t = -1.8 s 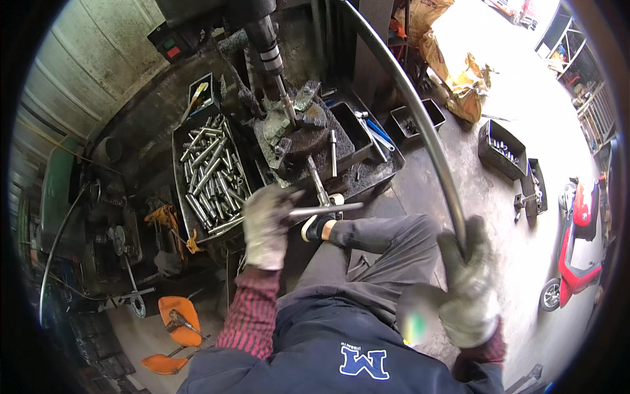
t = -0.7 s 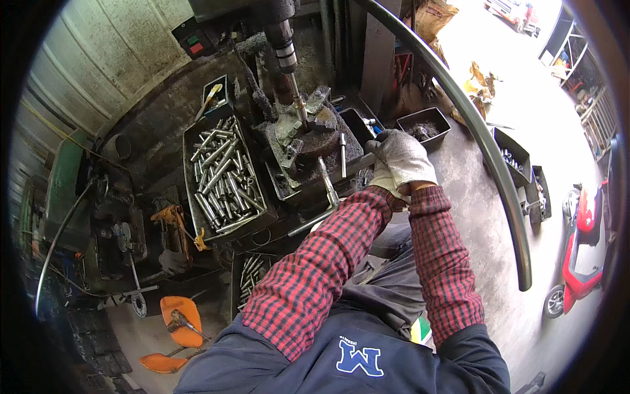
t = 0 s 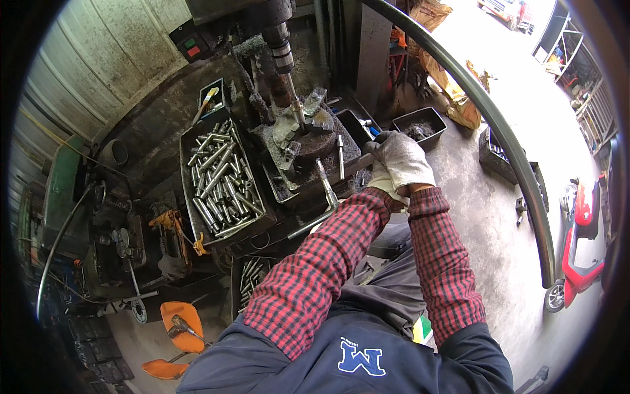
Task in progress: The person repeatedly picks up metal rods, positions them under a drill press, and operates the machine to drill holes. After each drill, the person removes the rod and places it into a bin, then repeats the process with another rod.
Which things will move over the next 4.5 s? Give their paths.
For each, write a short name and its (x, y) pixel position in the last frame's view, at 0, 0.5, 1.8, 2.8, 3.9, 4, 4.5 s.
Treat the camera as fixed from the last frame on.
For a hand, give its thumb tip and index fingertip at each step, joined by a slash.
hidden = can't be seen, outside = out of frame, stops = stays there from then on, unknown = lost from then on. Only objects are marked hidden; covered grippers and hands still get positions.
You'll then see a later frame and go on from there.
T-handle chuck wrench: (333, 204) (333, 203) (333, 203) (326, 188) (336, 207) stops
left hand: (413, 189)/(410, 165) (416, 201)/(413, 165) (415, 188)/(412, 166) (383, 172)/(384, 170) (307, 122)/(304, 117) (306, 119)/(302, 116) (298, 113)/(291, 108)
right hand: (366, 145)/(378, 147) (366, 145)/(377, 146) (366, 145)/(378, 147) (432, 122)/(426, 111) (285, 251)/(276, 213) (315, 228)/(323, 207) (291, 229)/(289, 221)

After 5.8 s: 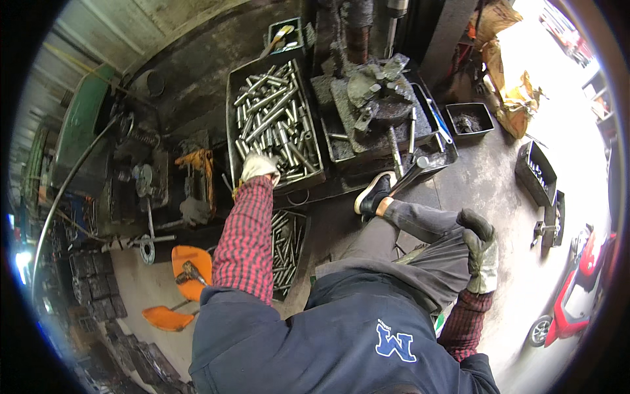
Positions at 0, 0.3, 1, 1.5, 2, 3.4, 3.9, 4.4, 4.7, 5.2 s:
T-handle chuck wrench: (402, 179) (402, 179) (402, 179) (402, 179) (391, 177) (411, 154) (389, 184) (397, 181) stops
steel rod: hidden hidden (349, 136) (364, 67) (372, 71) (379, 68) (380, 67) (384, 77) stops
left hand: (272, 165)/(257, 157) (260, 164)/(254, 166) (344, 69)/(351, 80) (364, 60)/(359, 47) (366, 65)/(373, 69) (385, 76)/(381, 66) (386, 76)/(384, 68) (268, 62)/(242, 70) (269, 46)/(262, 43) (270, 43)/(264, 46)
right hand: (462, 229)/(466, 214) (465, 243)/(467, 231) (436, 248)/(439, 231) (442, 245)/(445, 229) (377, 185)/(381, 183) (391, 195)/(394, 157) (375, 186)/(372, 181) (502, 236)/(472, 208) (524, 265)/(507, 231) (517, 274)/(504, 245)

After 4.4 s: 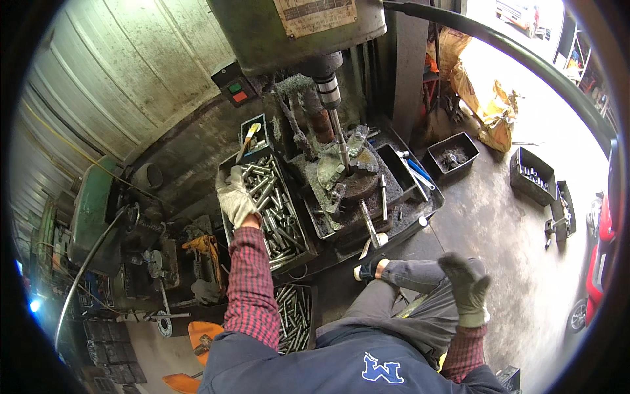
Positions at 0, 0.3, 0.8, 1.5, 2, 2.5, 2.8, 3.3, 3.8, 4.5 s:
long drill press feed lever: (532, 64) (532, 64) (532, 64) (532, 64) (532, 64) (532, 64) (563, 92) (554, 102) (543, 113) (546, 109)
T-handle chuck wrench: (377, 243) (377, 243) (377, 243) (377, 243) (377, 243) (377, 243) (377, 243) (368, 220) (369, 226) (371, 229)
small yellow oil brush: (247, 141) (247, 136) (248, 141) (316, 157) (276, 140) (248, 140) stops
left hand: (243, 163)/(224, 170) (243, 145)/(237, 140) (242, 143)/(239, 144) (298, 168)/(297, 160) (266, 147)/(264, 145) (247, 152)/(227, 151) (452, 195)/(443, 167) (455, 205)/(445, 185) (447, 201)/(442, 189) (445, 200)/(438, 203)
right hand: (484, 274)/(451, 255) (517, 291)/(493, 265) (514, 299)/(496, 276) (508, 300)/(487, 278) (515, 307)/(497, 284) (546, 313)/(540, 265) unknown

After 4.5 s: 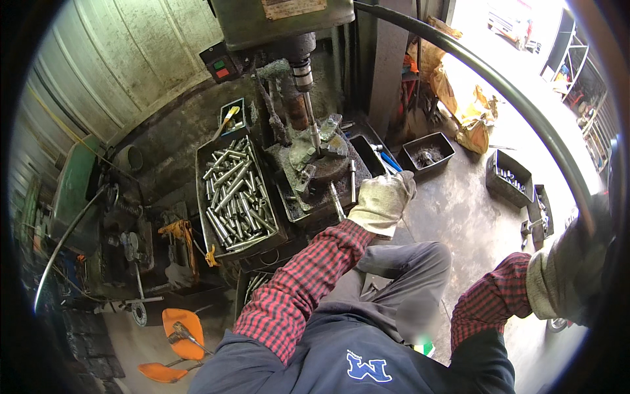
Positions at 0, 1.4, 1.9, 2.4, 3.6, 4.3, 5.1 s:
long drill press feed lever: (509, 92) (490, 114) (476, 115) (465, 121) (445, 130) (419, 112) (414, 115)
T-handle chuck wrench: (341, 213) (343, 218) (341, 216) (339, 212) (335, 206) (345, 226) (345, 228)
left hand: (412, 182)/(405, 185) (406, 178)/(403, 180) (404, 179)/(398, 179) (402, 183)/(396, 179) (398, 185)/(395, 182) (410, 191)/(408, 185) (414, 195)/(411, 188)

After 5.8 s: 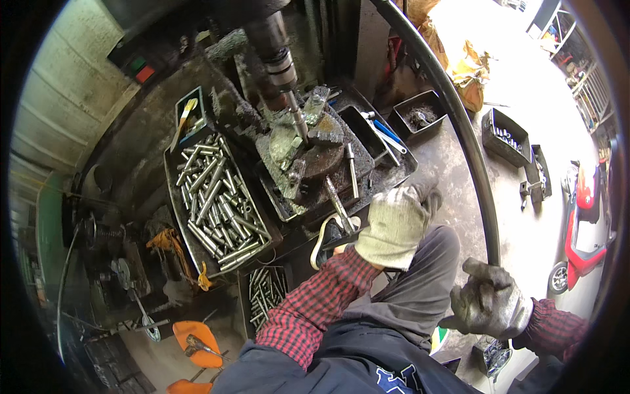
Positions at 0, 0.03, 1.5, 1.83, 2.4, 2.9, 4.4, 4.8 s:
long drill press feed lever: (460, 116) (459, 116) (574, 104) (555, 103) (517, 94) (502, 106) (440, 122) (439, 135)
T-handle chuck wrench: (350, 230) (349, 231) (335, 209) (334, 204) (334, 200) (334, 197) (341, 192) (344, 191)
left hand: (430, 196)/(428, 186) (430, 193)/(428, 185) (402, 187)/(391, 178) (403, 188)/(391, 181) (404, 188)/(391, 184) (399, 191)/(389, 184) (393, 195)/(382, 190) (392, 200)/(382, 192)

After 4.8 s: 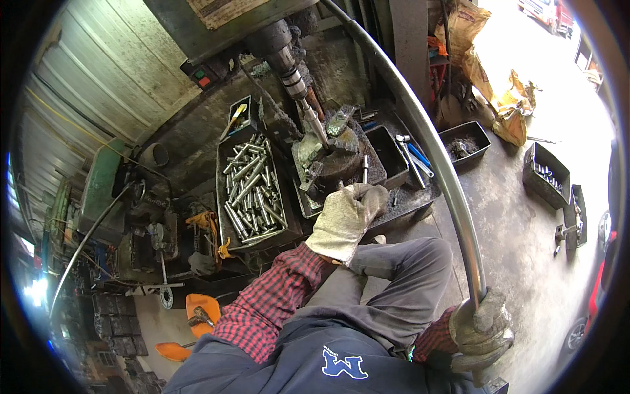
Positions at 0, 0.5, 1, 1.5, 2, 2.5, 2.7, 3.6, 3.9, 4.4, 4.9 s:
long drill press feed lever: (431, 146) (424, 144) (450, 134) (458, 132) (460, 139) (522, 120) (477, 141) (445, 130) (434, 123) (425, 129) (448, 133)
T-handle chuck wrench: (341, 186) (342, 187) (338, 194) (339, 209) (340, 232) (357, 231) (351, 232) stops
left hand: (380, 199)/(377, 194) (379, 200)/(374, 198) (391, 205)/(391, 202) (397, 216)/(395, 210) (320, 215)/(324, 217) (263, 218)/(278, 225) (267, 209)/(278, 212) (431, 184)/(413, 159) (520, 344)/(556, 294) (516, 346)/(550, 307) (469, 221)/(454, 165)
right hand: (497, 300)/(481, 307) (442, 324)/(454, 327) (430, 348)/(448, 335) (414, 338)/(442, 318) (420, 349)/(445, 329) outside/(489, 391) outside/(477, 369) (462, 362)/(463, 374) (490, 348)/(479, 362) (494, 332)/(478, 349) (472, 372)/(474, 364)

